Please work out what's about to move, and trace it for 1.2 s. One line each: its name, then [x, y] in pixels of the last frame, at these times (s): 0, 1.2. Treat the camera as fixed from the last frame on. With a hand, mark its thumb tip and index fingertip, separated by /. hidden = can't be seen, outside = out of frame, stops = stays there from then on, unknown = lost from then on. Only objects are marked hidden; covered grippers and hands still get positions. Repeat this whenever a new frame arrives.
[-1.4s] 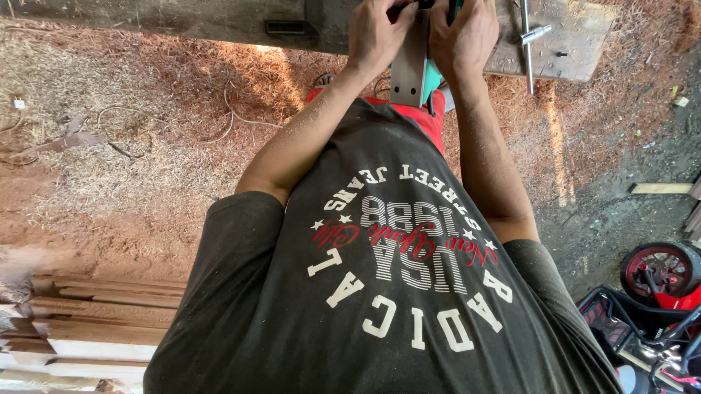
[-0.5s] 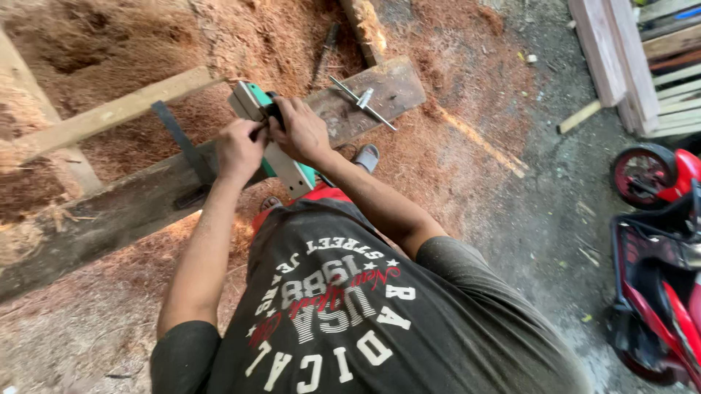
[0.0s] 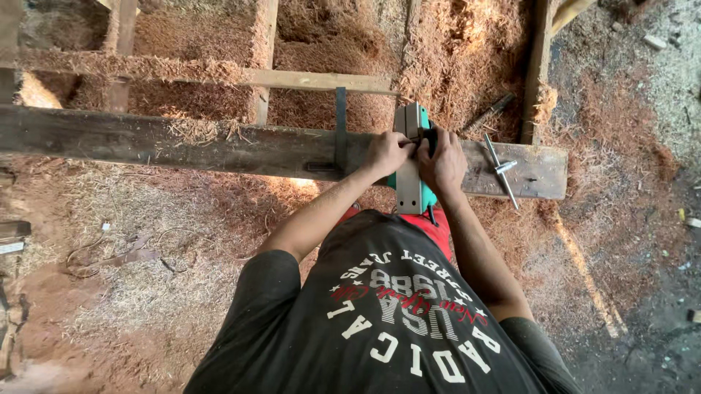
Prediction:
left hand: [412, 144]/[407, 143] [317, 173]/[320, 154]

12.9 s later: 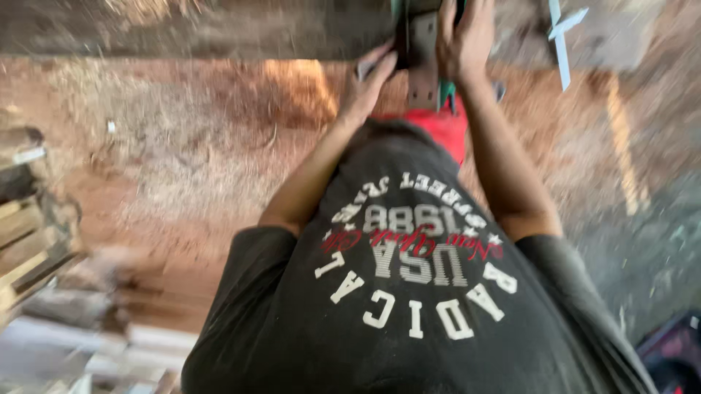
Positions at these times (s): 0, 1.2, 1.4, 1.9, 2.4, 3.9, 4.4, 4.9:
green electric hand planer: [423, 38] [431, 73] [427, 73] [415, 80] [418, 87] [417, 89] [409, 85] [408, 86]
metal T-handle socket wrench: [559, 30] [559, 30] [559, 30] [559, 30] [559, 30] [559, 30] [537, 55] [392, 64]
left hand: [385, 69]/[386, 53] [404, 96]/[401, 71] [412, 115]/[412, 80] [409, 112]/[397, 81] [410, 112]/[395, 82] [416, 77]/[399, 52] [410, 72]/[392, 52] [407, 75]/[387, 51]
right hand: [451, 10]/outside [435, 60]/[479, 13] [433, 81]/[457, 47] [450, 75]/[442, 60] [452, 76]/[446, 65] [447, 82]/[458, 63] [524, 41]/[531, 29] [446, 93]/[435, 101]

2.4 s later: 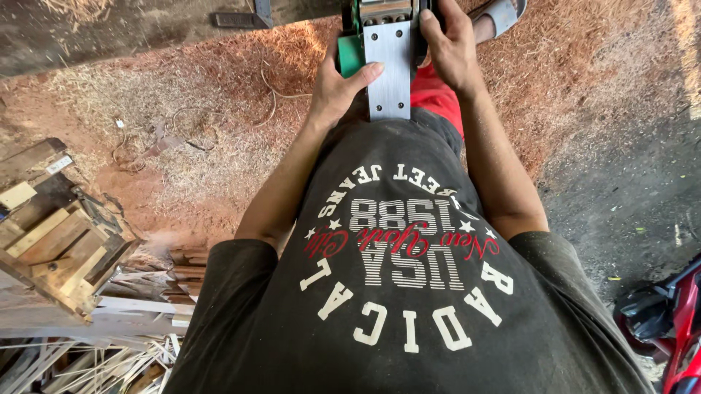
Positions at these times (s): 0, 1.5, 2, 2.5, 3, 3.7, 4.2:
green electric hand planer: [387, 35] [386, 38] [374, 35] [375, 36] [373, 38] [376, 51] [384, 53]
metal T-handle socket wrench: outside outside outside [317, 40] [307, 31] [275, 76] [265, 82]
left hand: [379, 70]/[360, 33] [380, 25]/outside [372, 19]/outside [371, 23]/outside [372, 21]/outside [372, 28]/outside [376, 27]/outside
right hand: [425, 13]/outside [420, 22]/outside outside [418, 39]/[407, 50] [421, 31]/[401, 43] [383, 32]/[384, 24] [399, 34]/[392, 16]

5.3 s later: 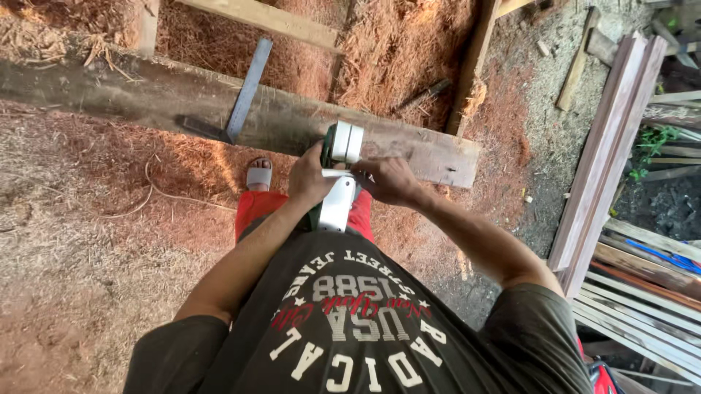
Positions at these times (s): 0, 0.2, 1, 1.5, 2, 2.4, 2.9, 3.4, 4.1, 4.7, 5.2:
metal T-handle socket wrench: [353, 173] [353, 163] [354, 163] [353, 153] [361, 158] [354, 155] [343, 156] [355, 160] [353, 155] [357, 160] [357, 162]
left hand: [345, 166]/[332, 144] [341, 163]/[329, 148] [331, 154]/[326, 136] [333, 154]/[329, 136] [331, 146]/[325, 128] [332, 152]/[327, 135] [335, 153]/[330, 132] [329, 153]/[324, 135] [331, 152]/[326, 134] [328, 147]/[325, 130] [331, 144]/[327, 128]
right hand: [355, 175]/[353, 174] [354, 172]/[352, 167] [356, 166]/[343, 174] [351, 173]/[341, 172] [356, 159]/[352, 156] [367, 171]/[342, 173] [349, 160]/[350, 156] [352, 163]/[345, 170] [338, 166]/[335, 164] [331, 180]/[322, 160] [329, 173]/[334, 156]

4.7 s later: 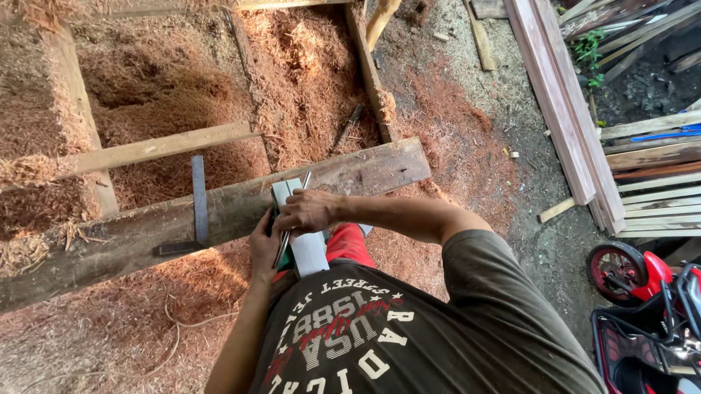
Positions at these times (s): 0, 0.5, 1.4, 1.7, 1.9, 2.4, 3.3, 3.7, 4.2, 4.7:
green electric hand planer: [298, 227] [296, 226] [299, 216] [294, 217] [294, 216] [296, 222] [296, 212] [295, 215] [293, 212] [286, 229]
metal T-handle socket wrench: [292, 217] [289, 220] [284, 198] [282, 205] [284, 206] [291, 211] [291, 183] [302, 193] [308, 196] [298, 214]
left hand: [280, 218]/[274, 206] [279, 215]/[273, 205] [279, 212]/[279, 210] [277, 210]/[279, 205] [277, 209]/[271, 198] [278, 213]/[276, 202] [283, 209]/[271, 204] [288, 207]/[266, 194] [285, 206]/[266, 193] [280, 213]/[272, 203]
right hand: [293, 242]/[278, 230] [286, 237]/[283, 222] [291, 206]/[291, 197] [283, 210]/[285, 204] [285, 210]/[284, 204] [286, 221]/[283, 215] [299, 189]/[296, 184] [306, 200]/[303, 194] [304, 203]/[294, 206] [291, 228]/[291, 211]

